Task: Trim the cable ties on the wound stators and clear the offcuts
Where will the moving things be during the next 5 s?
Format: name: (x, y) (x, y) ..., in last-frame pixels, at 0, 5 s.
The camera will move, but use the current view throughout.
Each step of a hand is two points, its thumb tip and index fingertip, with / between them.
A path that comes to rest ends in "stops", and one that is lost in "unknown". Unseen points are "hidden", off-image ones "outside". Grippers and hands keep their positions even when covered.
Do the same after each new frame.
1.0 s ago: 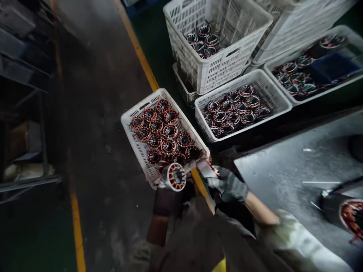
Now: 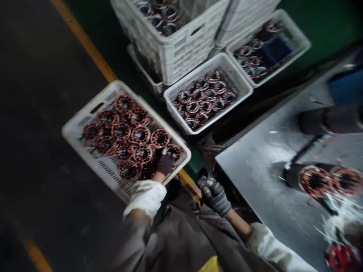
left hand: (172, 163)/(176, 159) outside/(135, 267)

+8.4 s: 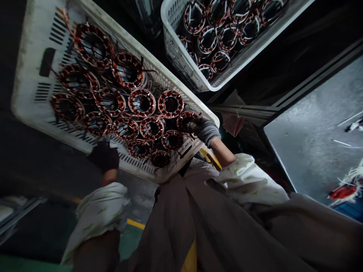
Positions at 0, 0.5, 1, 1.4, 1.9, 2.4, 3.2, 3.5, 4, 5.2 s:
left hand: (113, 143)/(107, 145) (109, 144)/(107, 147) (104, 143)/(103, 147) (108, 145)/(105, 146) (111, 144)/(108, 149) (112, 145)/(109, 146) (117, 144)/(115, 145) (117, 144)/(115, 144) (115, 149)/(116, 148) (109, 147)/(109, 153)
right hand: (187, 125)/(187, 125) (181, 109)/(177, 107) (168, 106)/(167, 106) (169, 103)/(169, 106) (154, 132)/(155, 131) (160, 127)/(162, 128) (147, 154)/(147, 150) (147, 155)/(148, 151) (132, 133)/(134, 130) (141, 107)/(145, 108)

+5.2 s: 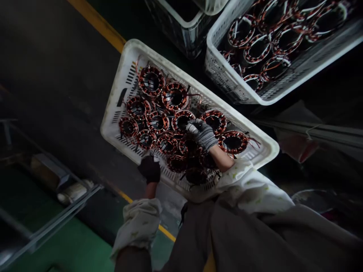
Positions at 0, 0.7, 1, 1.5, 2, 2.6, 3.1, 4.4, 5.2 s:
left hand: (153, 156)/(152, 161) (152, 158)/(151, 163) (152, 158)/(150, 163) (153, 159)/(153, 163) (157, 163)/(157, 160) (160, 164)/(160, 160) (160, 160)/(161, 161) (160, 163)/(162, 159) unknown

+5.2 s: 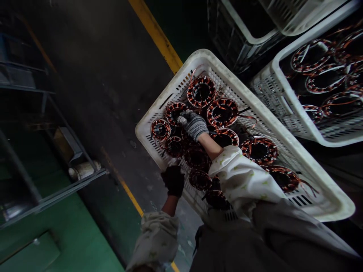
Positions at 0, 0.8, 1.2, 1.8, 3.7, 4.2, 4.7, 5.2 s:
right hand: (179, 118)/(179, 116) (179, 116)/(179, 116) (181, 112)/(182, 112) (199, 90)/(200, 91) outside unknown

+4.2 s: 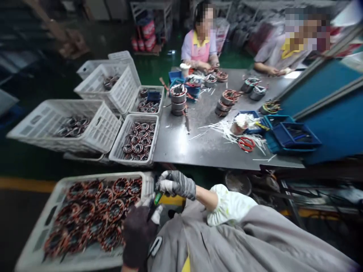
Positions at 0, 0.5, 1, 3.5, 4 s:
green and black marker pen: (157, 199) (200, 165) (219, 150) (214, 148) (216, 149)
copper-wound stator: (229, 97) (229, 97) (229, 97) (199, 106) (187, 122)
slim black and yellow tool: (187, 125) (187, 125) (188, 109) (210, 84) (210, 84)
left hand: (159, 208)/(156, 209) (174, 140)/(169, 136) (195, 118)/(189, 116) (200, 103)/(196, 110) (208, 124)/(205, 116)

